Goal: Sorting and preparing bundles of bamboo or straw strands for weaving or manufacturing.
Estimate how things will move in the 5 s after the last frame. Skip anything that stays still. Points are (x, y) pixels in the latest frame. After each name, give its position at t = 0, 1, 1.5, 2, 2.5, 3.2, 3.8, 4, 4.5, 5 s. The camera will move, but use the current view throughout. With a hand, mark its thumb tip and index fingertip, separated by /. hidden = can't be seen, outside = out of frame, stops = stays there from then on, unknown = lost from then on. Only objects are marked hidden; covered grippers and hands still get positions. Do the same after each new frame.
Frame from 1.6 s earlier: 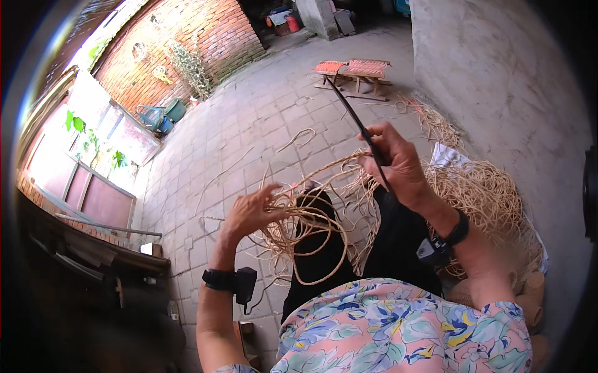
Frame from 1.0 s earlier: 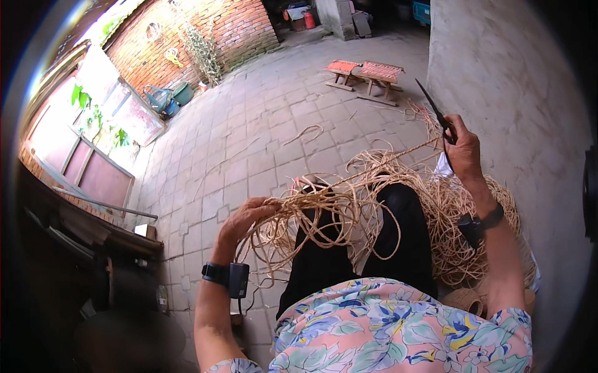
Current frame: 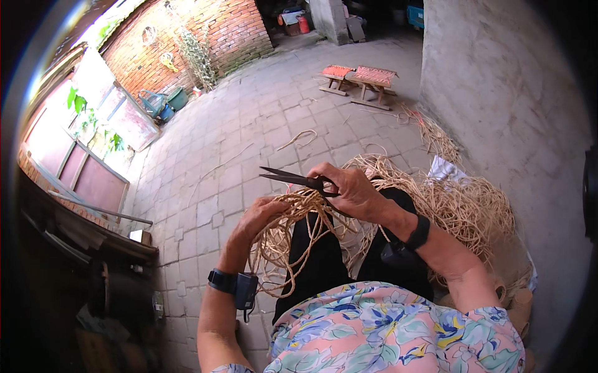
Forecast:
black metal scissors: (308, 182) (382, 203) (474, 174) (493, 208) (490, 237) (479, 253) (406, 148) (365, 167) (489, 125) (518, 173)
tangled bundle of straw rope: (290, 224) (282, 225) (241, 217) (230, 230) (262, 255) (313, 250) (327, 237) (318, 237) (307, 245) (235, 229)
left hand: (285, 201)/(292, 205) (254, 210)/(256, 210) (187, 208)/(189, 204) (170, 218)/(172, 214) (205, 256)/(209, 255) (259, 173)/(264, 178) (335, 181)/(341, 179) (318, 174)/(326, 171) (199, 177)/(198, 172) (165, 196)/(177, 178)
right hand: (315, 198)/(314, 178) (393, 217)/(393, 206) (473, 186)/(478, 175) (487, 214)/(488, 213) (488, 247)/(488, 248) (475, 263)/(477, 257) (403, 181)/(403, 150) (376, 191)/(366, 167) (485, 141)/(486, 128) (518, 179)/(519, 174)

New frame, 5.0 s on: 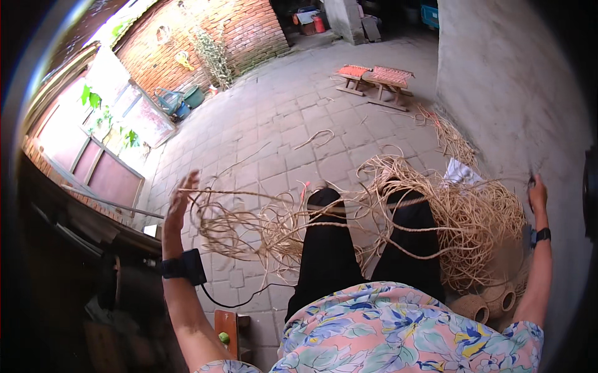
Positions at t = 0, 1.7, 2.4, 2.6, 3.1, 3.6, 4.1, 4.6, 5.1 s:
black metal scissors: (532, 177) (553, 121) (551, 194) (501, 181) (338, 166) (422, 149) (487, 180) (410, 187) (413, 191)
tangled bundle of straw rope: (250, 226) (252, 224) (239, 218) (247, 222) (275, 213) (324, 222) (325, 215) (331, 226) (328, 222)
left hand: (180, 190)/(192, 173) (157, 197)/(155, 189) (205, 197)/(201, 194) (211, 207)/(210, 197) (258, 214)/(255, 204) (314, 220)/(317, 213) (320, 219)/(324, 213) (337, 235)/(341, 224) (333, 232)/(338, 218)
right hand: (531, 184)/(532, 178) (544, 130)/(547, 119) (551, 202)/(553, 195) (502, 191)/(505, 184) (341, 190)/(341, 169) (425, 170)/(419, 155) (483, 196)/(481, 187) (417, 197)/(403, 208) (407, 203)/(405, 203)

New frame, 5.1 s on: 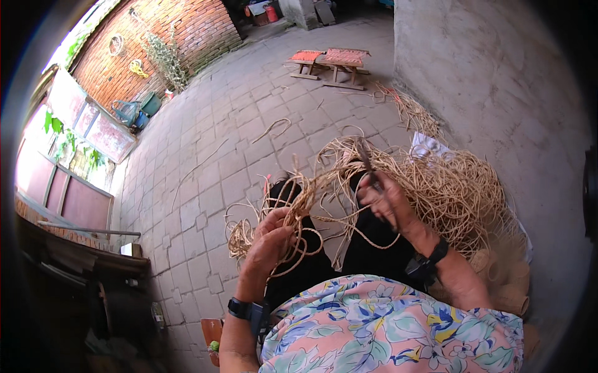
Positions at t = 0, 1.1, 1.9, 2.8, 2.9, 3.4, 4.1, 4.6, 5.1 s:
black metal scissors: (372, 173) (344, 181) (435, 146) (416, 156) (410, 159) (353, 164) (507, 145) (518, 141) (473, 141)
tangled bundle of straw rope: (285, 219) (270, 228) (282, 225) (282, 217) (278, 216) (272, 215) (249, 232) (285, 233) (259, 240)
left hand: (291, 228)/(295, 213) (314, 217)/(311, 193) (269, 217)/(267, 215) (271, 208)/(269, 208) (269, 206)/(266, 204) (303, 212)/(297, 185) (170, 245)/(159, 224) (256, 203)/(258, 195) (207, 200)/(211, 185)
right hand: (367, 187)/(364, 187) (345, 217)/(343, 199) (423, 162)/(424, 148) (404, 173)/(406, 164) (400, 173)/(402, 164) (347, 195)/(332, 167) (500, 142)/(500, 137) (514, 144)/(510, 137) (466, 151)/(471, 139)

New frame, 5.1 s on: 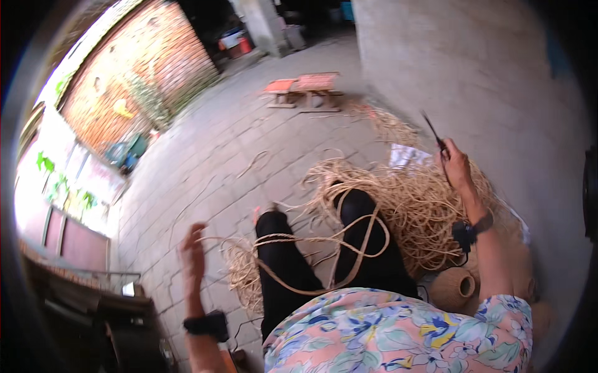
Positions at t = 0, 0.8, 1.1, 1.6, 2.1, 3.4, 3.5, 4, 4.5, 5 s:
black metal scissors: (440, 144) (472, 141) (485, 148) (314, 225) (399, 169) (345, 200) (309, 206) (455, 142) (407, 180) (313, 212)
tangled bundle of straw rope: (250, 270) (239, 273) (240, 270) (250, 275) (242, 275) (254, 276) (237, 264) (239, 276) (239, 271) (233, 272)
left hand: (198, 238)/(200, 225) (197, 245)/(198, 238) (211, 234)/(216, 241) (266, 223)/(275, 229) (238, 237)/(244, 242) (256, 225)/(259, 218) (271, 223)/(275, 216) (186, 255)/(184, 248) (219, 231)/(227, 237) (276, 250)/(273, 242)
right hand: (435, 155)/(438, 143) (469, 142)/(466, 140) (480, 150)/(483, 148) (324, 230)/(308, 237) (404, 169)/(393, 177) (343, 213)/(341, 191) (312, 231)/(305, 215) (459, 143)/(450, 146) (404, 195)/(400, 184) (327, 222)/(318, 230)

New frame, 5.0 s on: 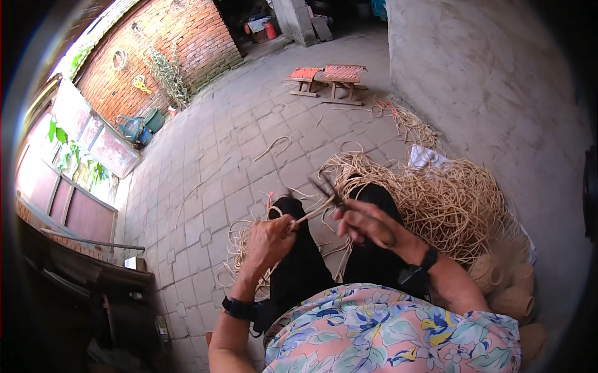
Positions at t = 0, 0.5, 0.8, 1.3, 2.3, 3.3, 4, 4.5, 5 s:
black metal scissors: (336, 200) (429, 167) (356, 187) (335, 211) (448, 138) (373, 190) (406, 152) (464, 128) (532, 109)
tangled bundle of straw rope: (245, 254) (256, 259) (258, 260) (248, 252) (246, 265) (251, 258) (254, 262) (257, 261) (269, 260)
left hand: (292, 235)/(290, 227) (275, 233)/(275, 233) (279, 231)/(282, 231) (285, 224)/(290, 222) (250, 241)/(251, 232) (237, 233)/(240, 240) (240, 230)/(249, 226) (190, 243)/(192, 243) (156, 279)/(157, 281)
right hand: (350, 213)/(338, 219) (427, 172)/(420, 175) (353, 208)/(353, 190) (336, 239)/(334, 222) (451, 155)/(450, 136) (371, 203)/(368, 183) (405, 173)/(401, 156) (467, 143)/(468, 127) (524, 120)/(526, 111)

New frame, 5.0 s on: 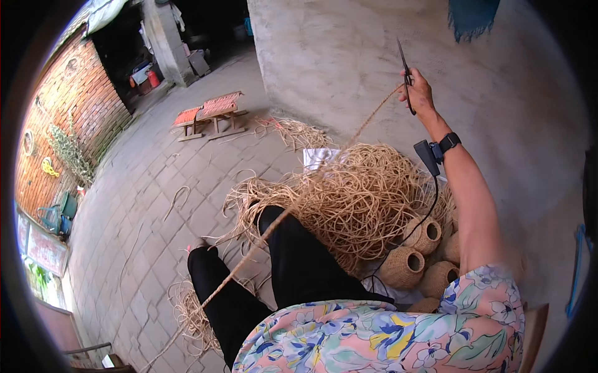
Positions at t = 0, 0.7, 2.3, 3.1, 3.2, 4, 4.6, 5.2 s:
black metal scissors: (406, 72) (284, 173) (287, 234) (296, 234) (296, 233) (256, 257) (348, 156) (233, 240)
tangled bundle of straw rope: (194, 317) (199, 317) (184, 312) (185, 328) (184, 327) (184, 332) (185, 326) (191, 324)
left hand: (130, 368)/(132, 370) (176, 295)/(178, 296) (221, 283)/(224, 285) (227, 280)/(229, 279) (228, 280)/(230, 278) (257, 283)/(254, 274) (150, 308)/(150, 304) (195, 281)/(185, 264)
right hand: (400, 86)/(401, 77) (293, 193)/(275, 171) (294, 240)/(287, 250) (297, 231)/(290, 234) (297, 231)/(290, 234) (277, 274)/(264, 266) (349, 171)/(350, 159) (247, 267)/(236, 254)

